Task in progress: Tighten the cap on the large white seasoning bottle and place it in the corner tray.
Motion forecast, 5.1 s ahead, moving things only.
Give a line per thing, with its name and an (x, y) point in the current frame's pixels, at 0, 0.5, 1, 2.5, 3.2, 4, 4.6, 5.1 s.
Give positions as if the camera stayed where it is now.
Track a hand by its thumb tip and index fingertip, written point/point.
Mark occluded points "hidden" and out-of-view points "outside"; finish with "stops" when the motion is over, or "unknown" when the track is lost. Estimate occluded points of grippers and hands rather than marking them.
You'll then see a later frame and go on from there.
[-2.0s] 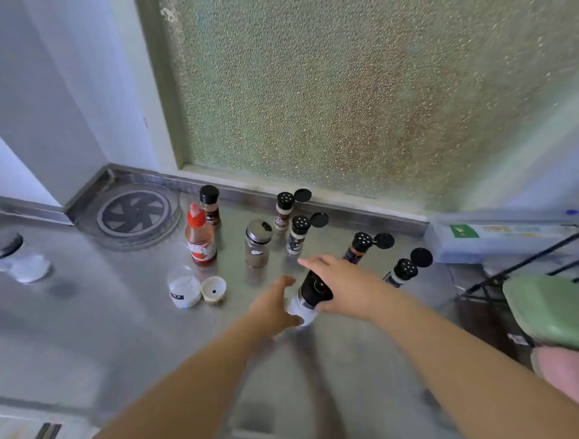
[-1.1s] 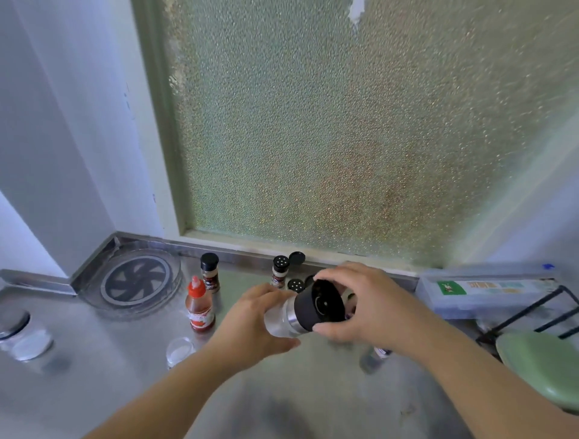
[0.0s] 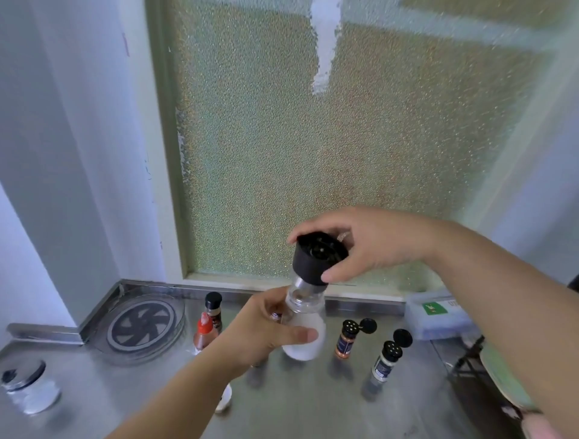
large white grinder bottle with black cap: (308, 299) (309, 293) (311, 289) (311, 294) (314, 295) (308, 299) (305, 298) (309, 277)
left hand: (314, 340)/(319, 311) (322, 322)/(320, 297) (329, 315)/(320, 279) (327, 320)/(322, 297) (329, 324)/(320, 289) (321, 323)/(314, 292) (326, 326)/(313, 298) (328, 306)/(313, 279)
right hand: (319, 280)/(285, 243) (308, 279)/(287, 245) (289, 257)/(326, 266) (290, 257)/(303, 245) (310, 280)/(303, 254) (316, 299)/(287, 254) (297, 282)/(304, 246) (297, 288)/(292, 259)

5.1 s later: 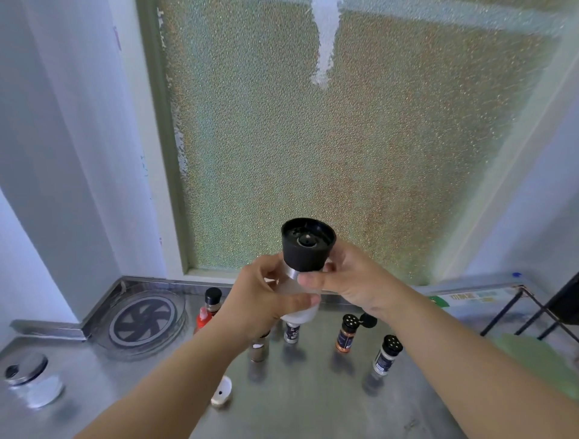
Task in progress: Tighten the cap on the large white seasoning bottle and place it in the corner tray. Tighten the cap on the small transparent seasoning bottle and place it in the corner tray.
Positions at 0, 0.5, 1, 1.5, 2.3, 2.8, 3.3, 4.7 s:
large white grinder bottle with black cap: (303, 272) (301, 279) (259, 279) (143, 309) (124, 321) stops
transparent shaker with steel cap: (33, 381) (33, 381) (33, 381) (33, 381) (33, 381) (33, 381) (27, 378) (250, 282)
left hand: (321, 301)/(307, 274) (314, 309)/(303, 281) (278, 309)/(266, 274) (164, 333)/(143, 285) (38, 338)/(39, 315) (21, 355)/(4, 334) (45, 390)/(27, 366) (265, 310)/(264, 290)
right hand: (289, 283)/(286, 254) (283, 290)/(285, 249) (249, 297)/(250, 254) (133, 319)/(132, 271) (113, 323)/(121, 298) (35, 345)/(33, 312) (35, 376)/(31, 334) (243, 279)/(208, 241)

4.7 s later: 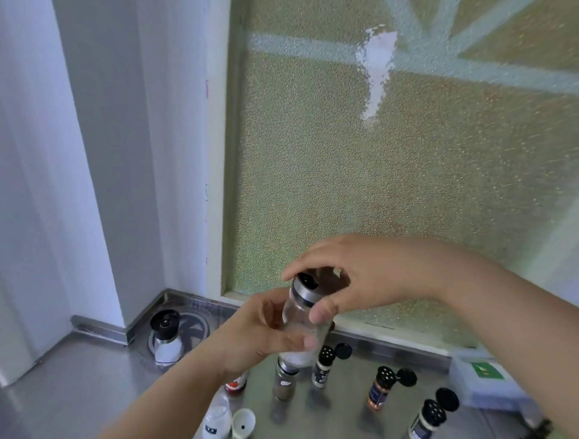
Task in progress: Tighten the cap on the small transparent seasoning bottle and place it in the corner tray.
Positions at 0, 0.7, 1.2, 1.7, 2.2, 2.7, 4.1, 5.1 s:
transparent shaker with steel cap: (304, 319) (295, 297) (287, 289) (276, 292) (273, 293) (267, 284) (167, 269) (143, 330)
left hand: (314, 349)/(317, 330) (307, 328)/(303, 301) (297, 315)/(297, 292) (289, 316)/(285, 293) (276, 322)/(282, 295) (278, 307)/(274, 284) (178, 283)/(168, 252) (125, 320)/(126, 306)
right hand: (302, 316)/(271, 274) (300, 292)/(277, 251) (268, 283)/(275, 249) (259, 272)/(261, 257) (254, 275)/(254, 260) (249, 268)/(250, 249) (157, 274)/(161, 254) (130, 330)/(136, 316)

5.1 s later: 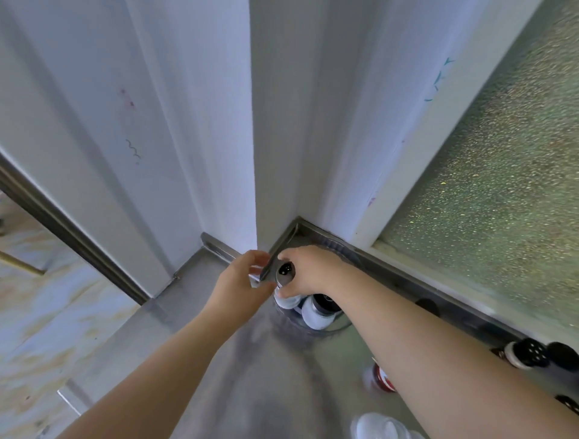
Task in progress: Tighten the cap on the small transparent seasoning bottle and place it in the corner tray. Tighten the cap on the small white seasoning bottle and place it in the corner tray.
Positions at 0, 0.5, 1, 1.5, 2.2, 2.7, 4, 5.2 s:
transparent shaker with steel cap: (288, 285) (297, 296) stops
small white bottle with black label: (378, 427) (378, 427) (381, 432) outside outside outside outside outside
left hand: (275, 280)/(275, 259) outside/(381, 401) outside/(401, 425) outside unknown
right hand: (278, 290)/(280, 264) (439, 416)/(426, 387) outside/(412, 422) outside unknown

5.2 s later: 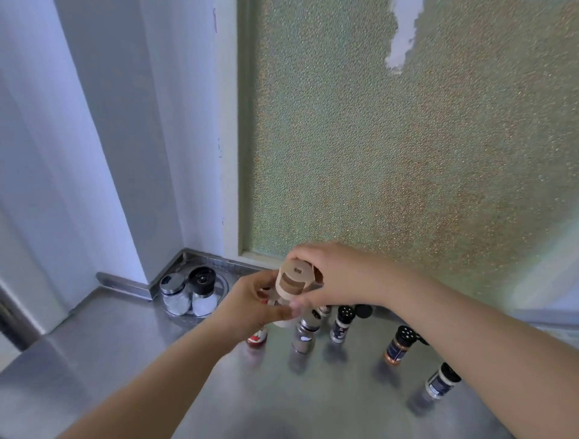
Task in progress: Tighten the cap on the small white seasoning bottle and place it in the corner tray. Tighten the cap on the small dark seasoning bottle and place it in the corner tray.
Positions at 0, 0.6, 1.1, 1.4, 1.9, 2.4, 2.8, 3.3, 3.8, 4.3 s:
small white bottle with black label: (285, 306) (212, 247) (175, 272) (167, 278) (173, 279) stops
beige bottle cap: (295, 278) (215, 227) (178, 260) (171, 267) stops
small dark seasoning bottle with black cap: (261, 288) (261, 288) (261, 288) (261, 288) (261, 288) (260, 286) (272, 245) (305, 252) (313, 255) (308, 245)
left hand: (302, 316)/(303, 289) (189, 259)/(189, 241) (146, 264)/(148, 250) (148, 261)/(153, 249) (207, 272)/(213, 259) (212, 283)/(216, 268) (281, 262)/(279, 248) (314, 275)/(314, 257) (325, 278)/(323, 257) (320, 268)/(319, 247)
right hand: (285, 308)/(284, 270) (203, 244)/(209, 227) (169, 268)/(178, 263) (163, 267)/(173, 263) (256, 289)/(258, 267) (260, 290)/(259, 276) (265, 249)/(258, 223) (293, 241)/(315, 234) (289, 237)/(325, 240) (304, 239)/(295, 224)

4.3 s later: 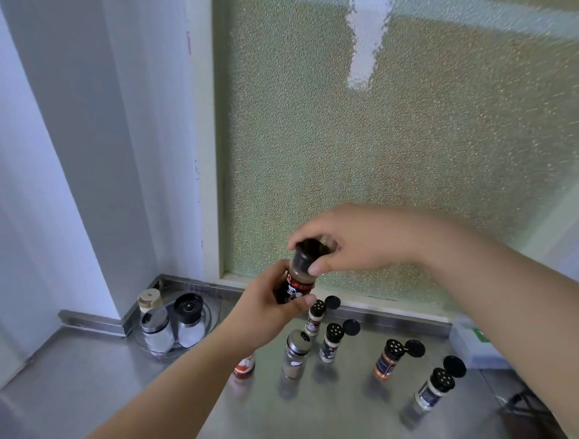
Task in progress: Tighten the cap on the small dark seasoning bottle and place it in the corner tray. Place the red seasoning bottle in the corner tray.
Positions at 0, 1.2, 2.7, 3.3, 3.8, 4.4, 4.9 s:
small dark seasoning bottle with black cap: (300, 272) (247, 247) (173, 305) stops
red squeeze bottle: (244, 366) (244, 366) (244, 366) (244, 366) (245, 344) (164, 277) (155, 286)
left hand: (315, 297)/(312, 274) (262, 265)/(258, 249) (138, 283)/(138, 268) (216, 339)/(223, 320) (220, 344)/(222, 321) (126, 292)/(125, 275) (129, 288)/(130, 274)
right hand: (299, 270)/(287, 253) (246, 245)/(230, 219) (186, 281)/(190, 269) (263, 345)/(259, 307) (242, 335)/(249, 323) (159, 275)/(165, 266) (164, 281)/(172, 260)

